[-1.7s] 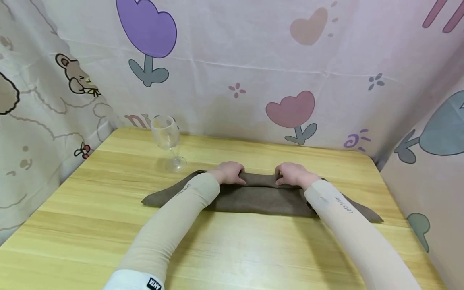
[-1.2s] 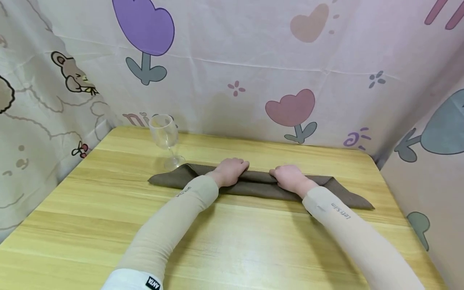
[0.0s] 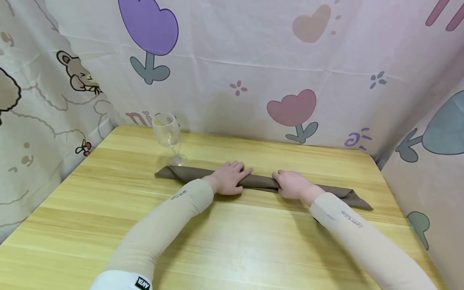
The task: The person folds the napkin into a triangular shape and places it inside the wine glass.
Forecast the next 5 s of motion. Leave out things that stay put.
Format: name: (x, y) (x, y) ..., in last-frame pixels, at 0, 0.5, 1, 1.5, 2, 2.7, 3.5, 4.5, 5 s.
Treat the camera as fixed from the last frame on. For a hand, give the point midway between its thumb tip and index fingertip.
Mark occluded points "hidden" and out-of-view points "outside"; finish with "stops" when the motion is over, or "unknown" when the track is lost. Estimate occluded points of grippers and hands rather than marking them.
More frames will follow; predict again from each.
brown cloth napkin: (260, 182) (261, 185) (262, 187) (260, 185) (266, 186) (268, 193) (266, 195) (264, 175) (271, 180)
left hand: (245, 179) (246, 182) (250, 189) (240, 187) (247, 185) (250, 184) (255, 191) (260, 205) (258, 206)
right hand: (274, 187) (273, 187) (273, 190) (278, 189) (281, 186) (282, 195) (276, 180) (270, 176) (268, 180)

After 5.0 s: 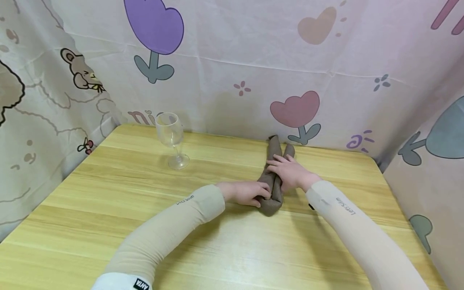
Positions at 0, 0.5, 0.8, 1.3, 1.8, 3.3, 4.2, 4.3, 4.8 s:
brown cloth napkin: (273, 180) (279, 177) (280, 179) (281, 179) (281, 178) (289, 173) (286, 161) (288, 160) (292, 162)
left hand: (261, 207) (256, 198) (259, 184) (250, 175) (246, 177) (252, 176) (264, 167) (265, 166) (258, 164)
right hand: (270, 181) (272, 185) (273, 186) (279, 184) (289, 185) (274, 179) (277, 160) (280, 158) (281, 161)

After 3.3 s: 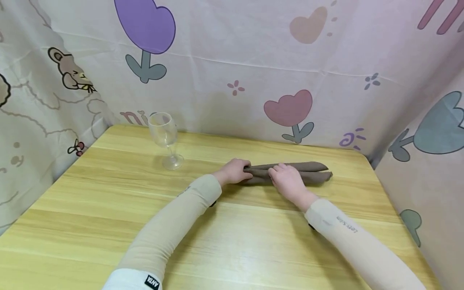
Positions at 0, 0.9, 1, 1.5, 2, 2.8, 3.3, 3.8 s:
brown cloth napkin: (283, 172) (280, 159) (282, 159) (286, 160) (291, 160) (291, 159) (292, 159) (303, 159)
clear wine glass: (165, 139) (165, 139) (165, 139) (165, 139) (165, 139) (166, 140) (181, 142) (214, 145)
left hand: (247, 175) (258, 166) (259, 165) (253, 163) (201, 162) (159, 136) (175, 137) (209, 139)
right hand: (269, 178) (272, 159) (274, 157) (275, 160) (281, 160) (279, 160) (281, 159) (289, 157)

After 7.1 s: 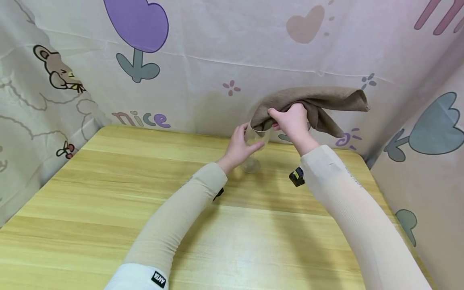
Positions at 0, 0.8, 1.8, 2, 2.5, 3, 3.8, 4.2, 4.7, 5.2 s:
brown cloth napkin: (310, 98) (307, 88) (281, 84) (298, 89) (296, 94) (300, 90) (292, 88) (275, 83) (257, 88) (253, 89)
right hand: (270, 110) (268, 111) (262, 118) (261, 118) (259, 117) (269, 108) (262, 111) (261, 108) (253, 110) (251, 110)

